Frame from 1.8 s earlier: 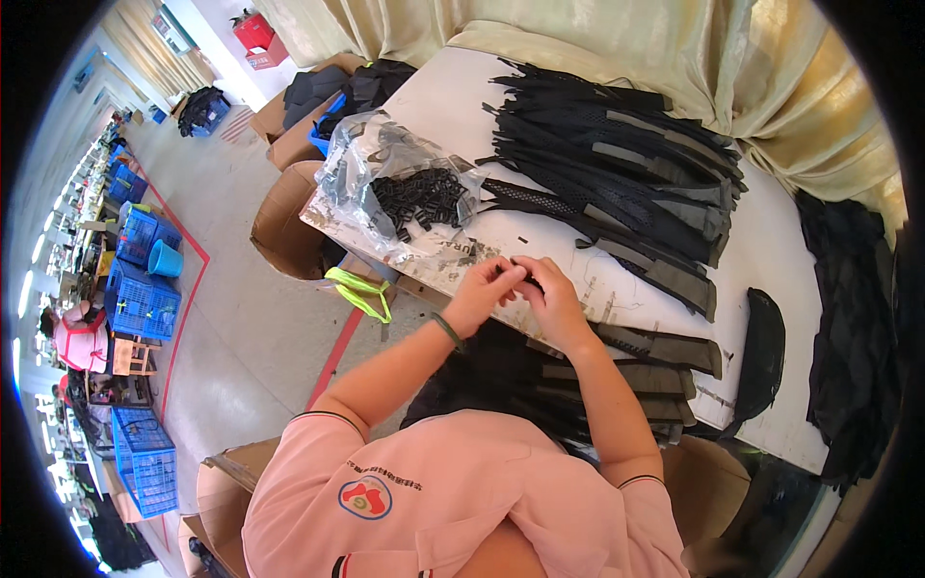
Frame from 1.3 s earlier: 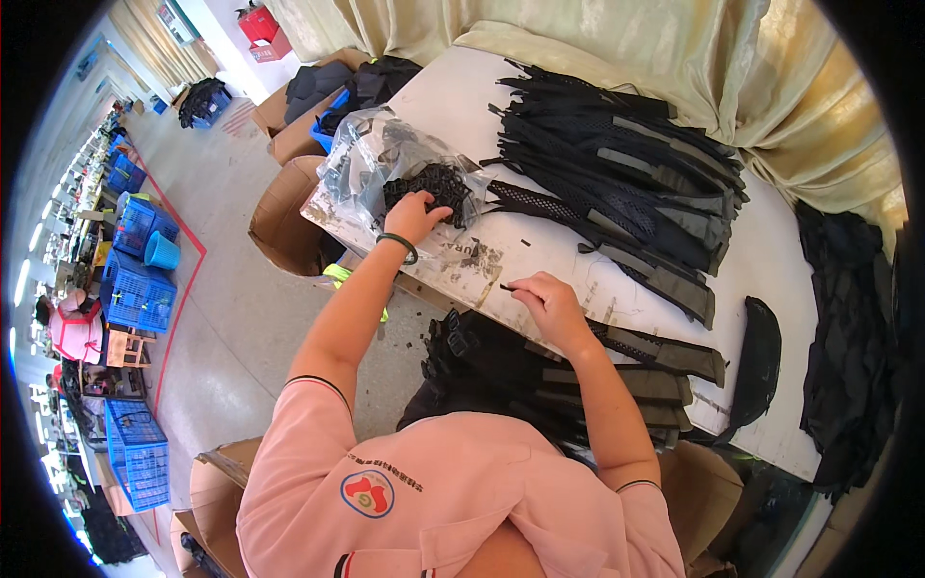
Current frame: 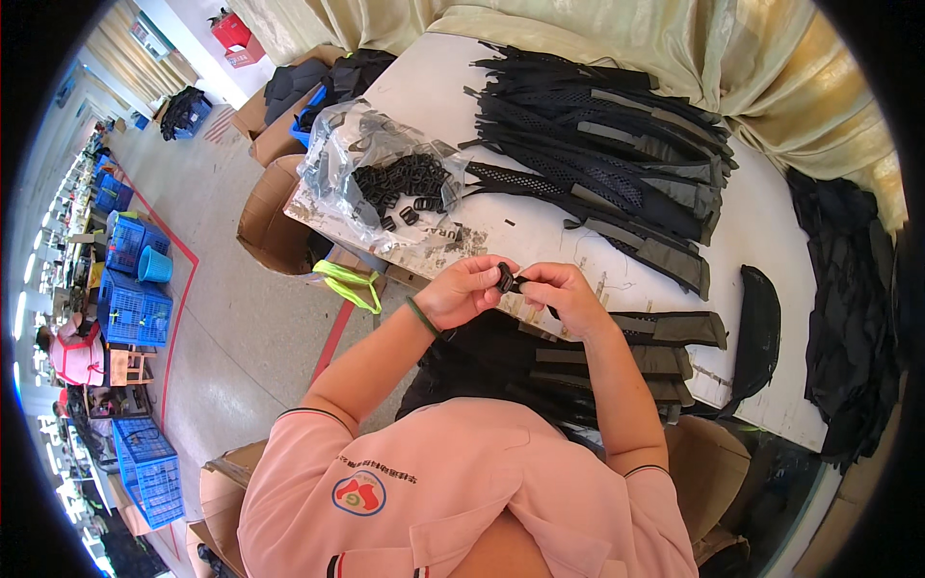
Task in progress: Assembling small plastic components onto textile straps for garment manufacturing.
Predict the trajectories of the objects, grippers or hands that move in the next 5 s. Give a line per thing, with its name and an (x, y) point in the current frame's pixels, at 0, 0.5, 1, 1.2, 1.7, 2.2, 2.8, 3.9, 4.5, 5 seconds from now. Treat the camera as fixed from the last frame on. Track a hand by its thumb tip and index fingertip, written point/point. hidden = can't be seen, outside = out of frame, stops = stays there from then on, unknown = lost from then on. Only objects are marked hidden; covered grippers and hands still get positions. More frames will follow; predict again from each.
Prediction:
black and grey mesh strap: (628, 326) (628, 327) (627, 325) (629, 318) (630, 316) (623, 307) (619, 303) (617, 304) (632, 320) (592, 350)
small black plastic buckle: (503, 277) (509, 277) (511, 280) (515, 287) (518, 280) (525, 275) (534, 285) (533, 293) (550, 323) hidden
left hand: (498, 272)/(512, 268) (501, 270)/(510, 265) (504, 272)/(513, 270) (510, 277)/(519, 274) (511, 267)/(514, 268) (524, 261)/(520, 263) (538, 302)/(537, 279) (522, 296)/(530, 289) (531, 332)/(533, 316) (470, 314)/(463, 298)

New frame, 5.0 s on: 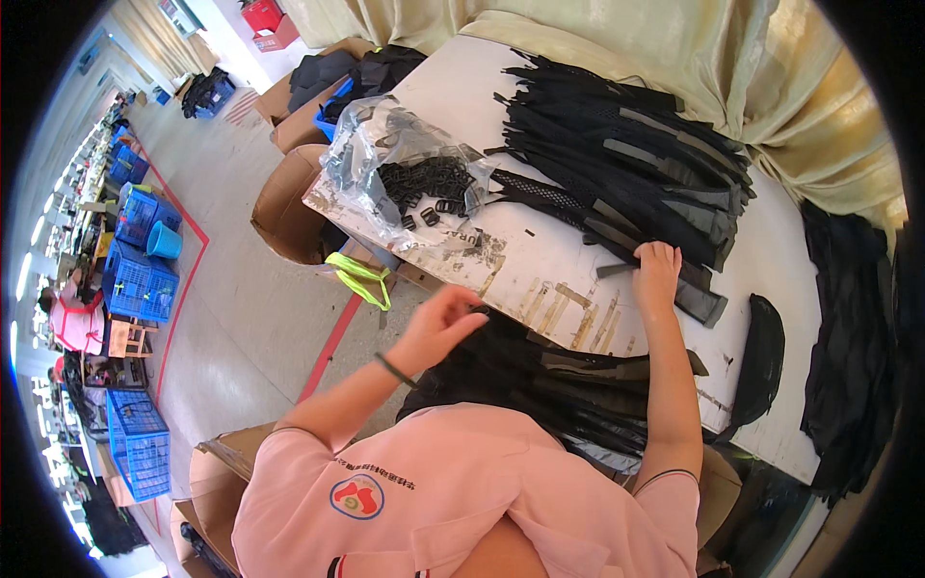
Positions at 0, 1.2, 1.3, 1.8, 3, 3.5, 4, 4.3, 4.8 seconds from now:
black and grey mesh strap: (622, 246) (623, 334) (623, 332) (631, 336) (631, 339) (632, 336) (620, 317) stops
small black plastic buckle: hidden (430, 217) (429, 218) (499, 256) (523, 295) (534, 288) (541, 294) (548, 298) (542, 313)
left hand: (483, 320)/(477, 304) (443, 220)/(436, 210) (430, 215)/(422, 204) (489, 251)/(502, 254) (519, 282)/(522, 291) (525, 276)/(530, 283) (538, 285)/(533, 283) (542, 302)/(541, 291) (544, 327)/(548, 313)
right hand: (637, 269)/(643, 252) (523, 289)/(521, 277) (522, 289)/(518, 276) (538, 287)/(531, 286) (535, 312)/(537, 310) (539, 306)/(542, 298) (536, 309)/(556, 298) (542, 308)/(564, 301) (558, 295)/(554, 297)

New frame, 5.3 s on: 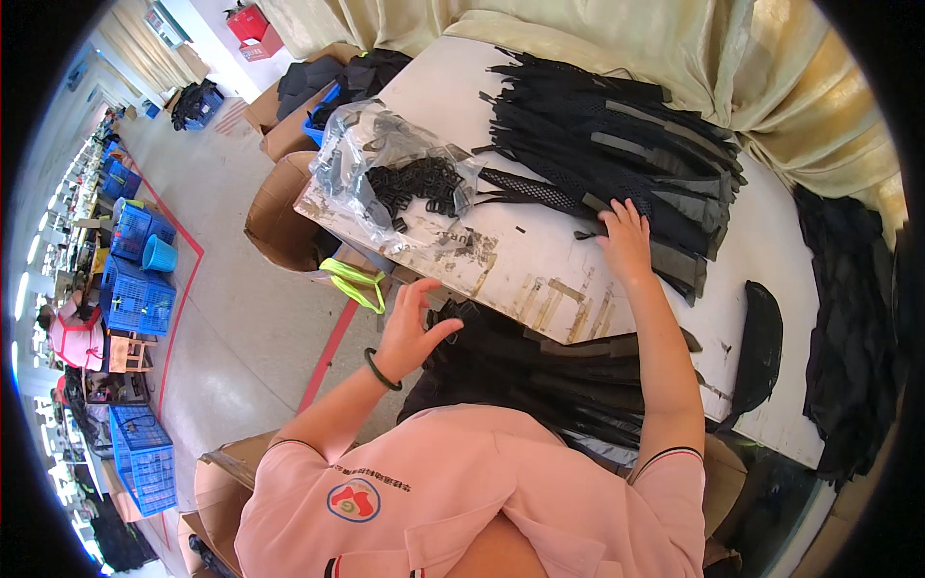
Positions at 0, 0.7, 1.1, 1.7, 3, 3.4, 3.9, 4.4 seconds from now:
black and grey mesh strap: (596, 217) (618, 311) (637, 299) (632, 302) (638, 312) (638, 313) (638, 313) (639, 305)
small black plastic buckle: hidden hidden hidden (430, 202) (511, 279) (510, 282) (515, 276) (522, 277)
left hand: (455, 321)/(443, 293) (511, 252)/(514, 248) (502, 263)/(500, 265) (435, 215)/(432, 204) (506, 262)/(520, 264) (509, 265)/(520, 265) (510, 264)/(524, 264) (522, 270)/(527, 270)
right hand: (606, 233)/(613, 219) (633, 318)/(644, 315) (507, 282)/(506, 261) (504, 279)/(498, 275) (524, 291)/(517, 291) (525, 292)/(517, 294) (525, 287)/(524, 281) (540, 286)/(537, 278)

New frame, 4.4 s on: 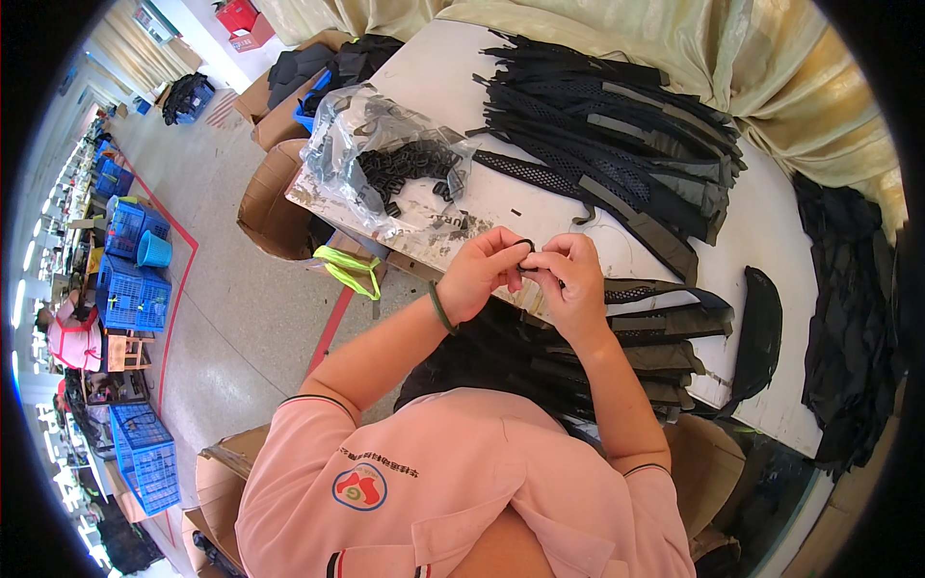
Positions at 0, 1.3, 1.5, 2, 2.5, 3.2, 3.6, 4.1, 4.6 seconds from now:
black and grey mesh strap: (640, 289) (632, 283) (643, 293) (646, 298) (596, 332) (583, 359) (582, 357) (559, 348) (559, 348)
black and grey mesh strap: (601, 199) (601, 199) (601, 199) (601, 199) (601, 199) (601, 199) (601, 199) (601, 199) (596, 245)
bunch of black mesh straps: hidden hidden hidden hidden hidden hidden (610, 171) (626, 173) (616, 207)
small black plastic buckle: (522, 260) (541, 279) (552, 282) (561, 302) (473, 290) hidden hidden hidden hidden
left hand: (521, 252)/(527, 253) (534, 295)/(545, 277) (540, 291)/(539, 274) (555, 319)/(554, 300) (462, 285)/(468, 283) (497, 359)/(508, 333) (506, 357)/(513, 342) (449, 341)/(450, 318) (510, 297)/(514, 276)
right hand: (540, 269)/(537, 261) (554, 264)/(552, 263) (581, 252)/(573, 257) (568, 267)/(565, 275) (603, 323)/(608, 317) (565, 364)/(572, 345) (556, 355)/(569, 353) (615, 211)/(628, 173) (625, 253)/(645, 210)

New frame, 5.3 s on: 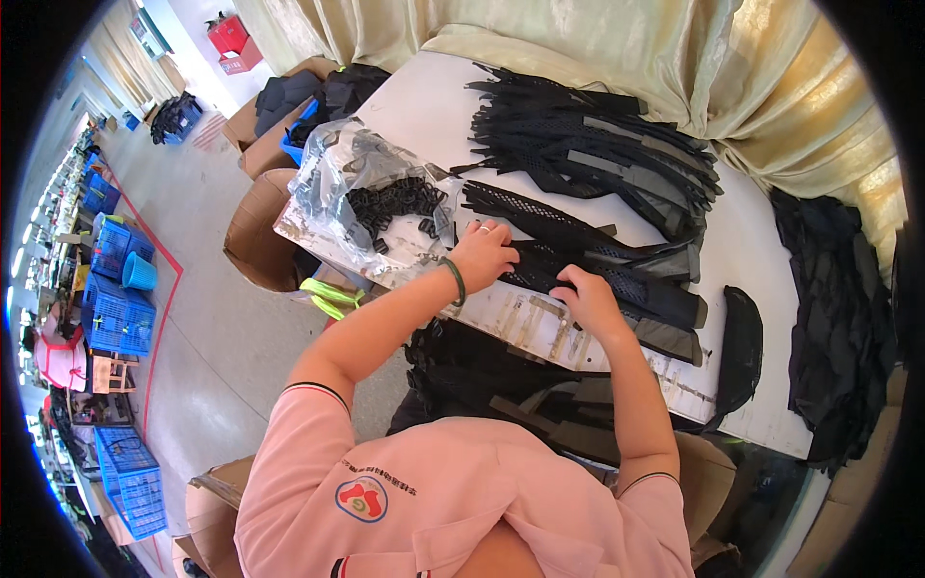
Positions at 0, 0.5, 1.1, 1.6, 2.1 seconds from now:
black and grey mesh strap: (600, 314) (591, 326) (595, 334) (598, 334) (608, 349)
small black plastic buckle: hidden hidden (431, 228) (445, 240) (482, 296)
left hand: (510, 270)/(515, 262) (488, 299)/(506, 273) (430, 226)/(423, 222) (442, 230)/(442, 231) (485, 292)/(486, 277)
right hand: (558, 294)/(565, 284) (552, 325)/(557, 313) (498, 308)/(492, 297) (503, 302)/(498, 297) (518, 305)/(512, 306)

